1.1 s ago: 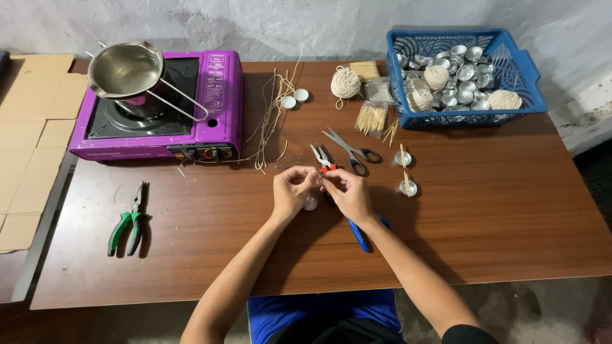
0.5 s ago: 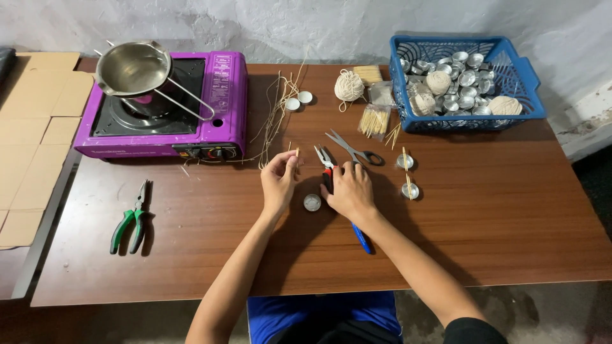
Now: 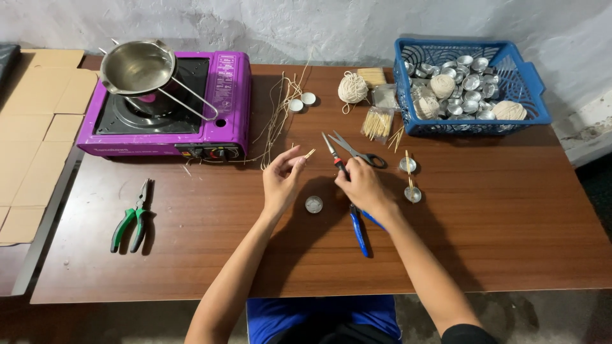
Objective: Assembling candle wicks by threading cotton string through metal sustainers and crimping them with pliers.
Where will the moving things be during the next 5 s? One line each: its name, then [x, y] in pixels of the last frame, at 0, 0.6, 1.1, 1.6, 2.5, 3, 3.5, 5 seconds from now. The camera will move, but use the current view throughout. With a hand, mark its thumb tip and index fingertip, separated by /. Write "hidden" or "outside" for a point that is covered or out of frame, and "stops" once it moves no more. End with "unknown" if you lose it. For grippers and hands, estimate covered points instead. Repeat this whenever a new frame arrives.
red and black needle-nose pliers: [340, 164] [331, 180] [329, 179] [329, 180] stops
left hand: [304, 160]/[299, 145] [305, 159]/[296, 154] [306, 160]/[294, 154] [305, 162]/[291, 151] [305, 160]/[305, 158] stops
right hand: [340, 174]/[350, 176] [339, 189]/[346, 195] [335, 190]/[343, 193] [336, 191]/[342, 193] [325, 188]/[332, 199] [326, 187]/[331, 200] [325, 189]/[334, 196] [328, 191]/[334, 202]

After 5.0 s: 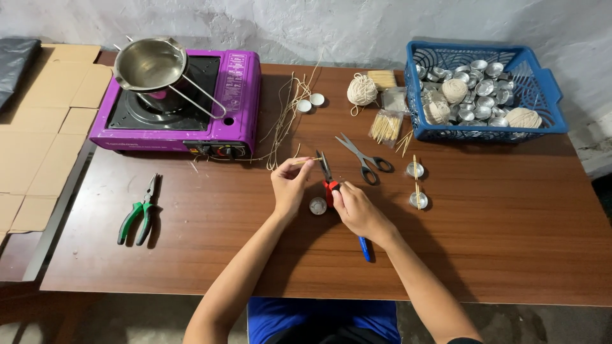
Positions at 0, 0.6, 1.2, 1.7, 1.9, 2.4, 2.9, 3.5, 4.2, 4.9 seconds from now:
red and black needle-nose pliers: [332, 185] [334, 183] [335, 182] [335, 182] [334, 181] [334, 182] [334, 181] [346, 165] [334, 166] [338, 166]
thin wooden stick wick holder: [308, 161] [315, 161] [317, 159] [317, 158] [316, 159] [317, 158] [317, 158] [301, 153] [305, 161] [298, 186]
left hand: [315, 161]/[312, 159] [311, 161]/[314, 165] [314, 160]/[315, 163] [314, 161]/[315, 162] [314, 161]/[315, 161] [315, 161]/[316, 159] [315, 160]/[315, 161] [298, 153]/[302, 156] [310, 162]/[302, 153] [294, 163]/[288, 158]
right hand: [333, 193]/[339, 204] [331, 191]/[339, 198] [331, 190]/[340, 197] [332, 190]/[341, 197] [331, 190]/[341, 196] [331, 191]/[340, 197] [331, 189]/[339, 196] [343, 172]/[353, 179] [329, 175]/[344, 168] [370, 175]/[375, 165]

